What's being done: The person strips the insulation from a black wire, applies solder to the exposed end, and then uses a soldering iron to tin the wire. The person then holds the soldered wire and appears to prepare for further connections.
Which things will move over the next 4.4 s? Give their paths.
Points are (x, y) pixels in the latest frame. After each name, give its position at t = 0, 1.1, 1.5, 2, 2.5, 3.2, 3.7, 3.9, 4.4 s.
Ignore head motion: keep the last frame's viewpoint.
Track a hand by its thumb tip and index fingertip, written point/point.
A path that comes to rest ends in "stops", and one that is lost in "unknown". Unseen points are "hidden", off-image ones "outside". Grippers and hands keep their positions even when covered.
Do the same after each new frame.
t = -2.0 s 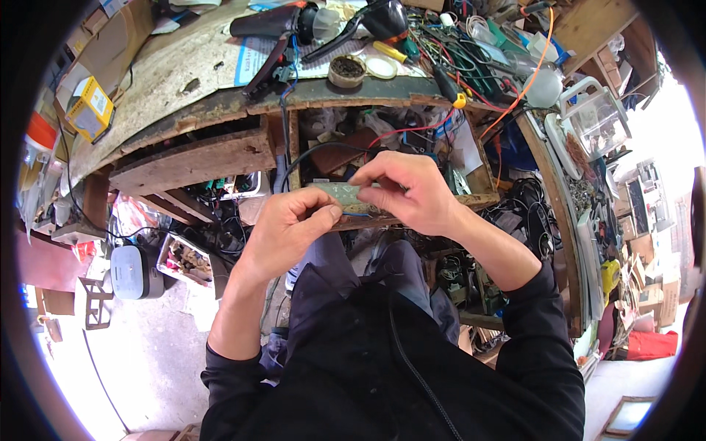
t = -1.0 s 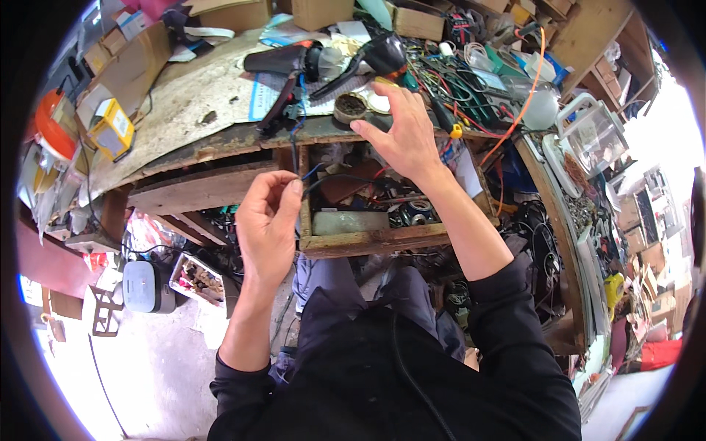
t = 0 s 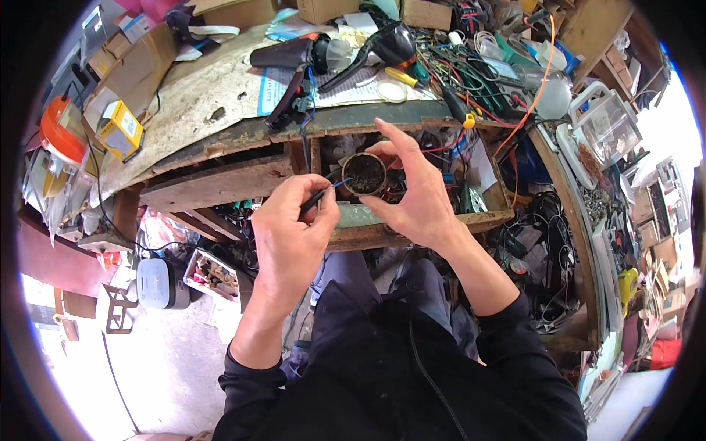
black power cable with stripped wire ends: (314, 198) (329, 205) (319, 208) (315, 204) (320, 212) (330, 176) stops
small round tin of flux: (364, 174) (358, 194) (367, 189) (367, 190) (366, 188) (353, 205) (354, 211) stops
left hand: (329, 192)/(324, 189) (340, 207)/(334, 199) (333, 202)/(330, 195) (330, 203)/(329, 196) (329, 218)/(324, 212) (335, 220)/(327, 209) (337, 226)/(335, 213) (336, 226)/(330, 214) (338, 229)/(337, 215)
right hand: (371, 198)/(383, 121) (366, 219)/(369, 144) (372, 212)/(381, 142) (371, 215)/(379, 148) (372, 212)/(377, 151) (370, 224)/(356, 186) (364, 232)/(355, 195) stops

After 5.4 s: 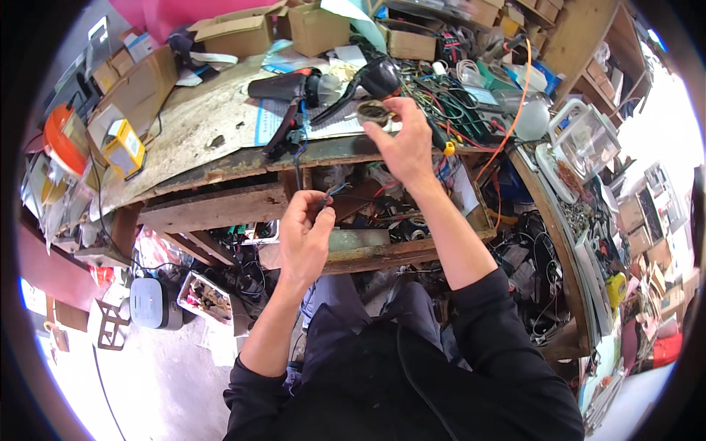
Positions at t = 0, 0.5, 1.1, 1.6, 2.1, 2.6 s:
black power cable with stripped wire ends: (322, 205) (328, 191) (324, 205) (332, 200) (304, 226) (299, 240)
left hand: (329, 209)/(329, 202) (330, 194)/(332, 189) (319, 210)/(320, 211) (382, 216)/(378, 212) (410, 225)/(404, 216) (416, 227)/(412, 218)
right hand: (368, 126)/(388, 107) (378, 124)/(392, 99) (424, 241)/(431, 242) (495, 215)/(498, 216) (477, 208)/(478, 192) (500, 193)/(499, 193)

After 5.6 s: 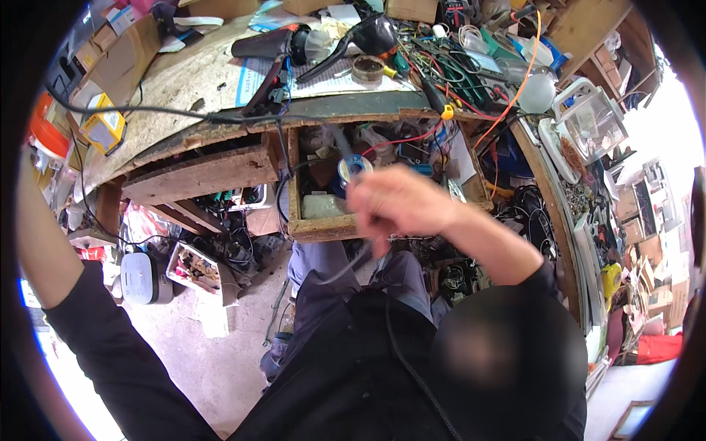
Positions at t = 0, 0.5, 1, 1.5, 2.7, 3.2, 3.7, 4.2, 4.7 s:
black power cable with stripped wire ends: (221, 117) (454, 111) (222, 189) (272, 213) (343, 185) (359, 202) (357, 232) (334, 244) (346, 169)
right hand: (359, 181)/(373, 208) (517, 53)/(497, 95) (457, 170)/(473, 167) (461, 162)/(462, 159) (381, 126)/(378, 115) (350, 149)/(358, 143) (345, 147)/(351, 147) (340, 156)/(339, 155) (371, 141)/(377, 133)

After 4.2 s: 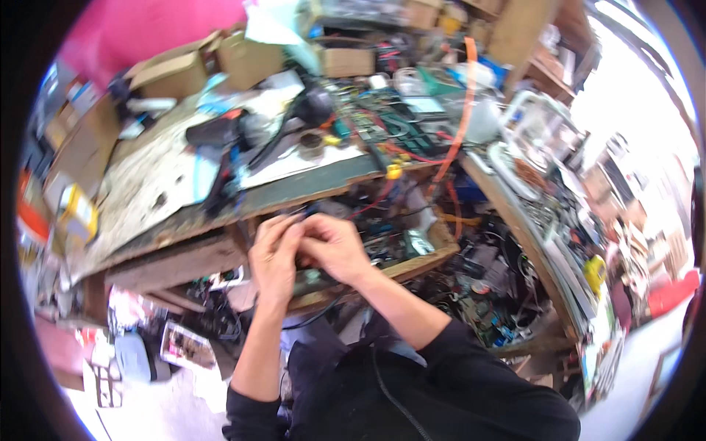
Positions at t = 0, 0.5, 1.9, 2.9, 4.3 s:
black power cable with stripped wire ends: (309, 320) (302, 249) (307, 284) (309, 282) (314, 277)
left hand: (294, 230)/(297, 219) (271, 204)/(280, 199) (277, 228)/(284, 221) (297, 236)/(303, 242) (293, 222)/(289, 213)
right hand: (295, 237)/(294, 237) (321, 218)/(325, 209) (299, 238)/(296, 237) (315, 226)/(312, 208) (302, 241)/(299, 223)

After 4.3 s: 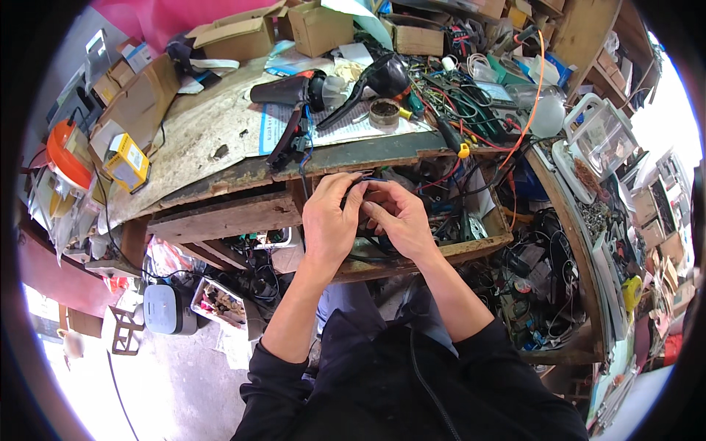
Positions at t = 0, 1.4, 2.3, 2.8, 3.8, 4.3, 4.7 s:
black power cable with stripped wire ends: (373, 243) (360, 227) (348, 241) stops
large metal scissors: hidden hidden hidden hidden (479, 76) (368, 138) (343, 141)
black cord with blue inner wire: (304, 185) (304, 185) (306, 200) (291, 199) (280, 212) (259, 216) (255, 219)
left hand: (361, 185)/(357, 176) (355, 210)/(358, 200) (314, 143)/(295, 134) (299, 141)/(289, 128) (270, 149)/(271, 151) (268, 142)/(270, 157) (268, 142)/(268, 158)
right hand: (366, 206)/(365, 188) (357, 258)/(361, 254) (400, 180)/(402, 177) (461, 102)/(462, 100) (491, 82)/(494, 75) (376, 154)/(405, 145) (361, 151)/(372, 136)

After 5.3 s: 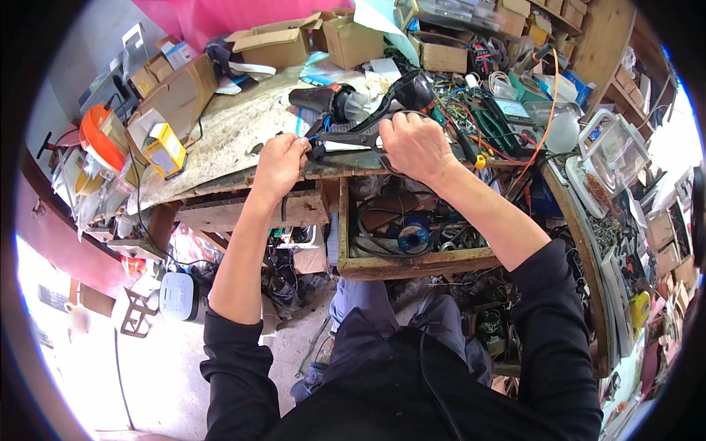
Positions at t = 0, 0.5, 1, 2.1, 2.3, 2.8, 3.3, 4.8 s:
large metal scissors: (370, 140) (371, 137) (366, 130) (384, 145) (389, 154) (375, 172) (362, 172) (357, 177)
black cord with blue inner wire: (284, 207) (283, 206) (287, 207) (308, 207) (313, 206) (307, 216) (298, 183) (331, 199)
left hand: (305, 140)/(308, 153) (305, 137)/(308, 150) (306, 141)/(310, 150) (309, 162)/(307, 159) (309, 163)/(308, 162) (303, 166)/(304, 164) (300, 157)/(300, 158) (311, 161)/(312, 162)
right hand: (395, 139)/(398, 137) (396, 131)/(397, 130) (392, 124)/(394, 123) (401, 153)/(412, 143) (407, 166)/(418, 158) (393, 185)/(403, 172) (380, 185)/(392, 173) (337, 217)/(356, 208)

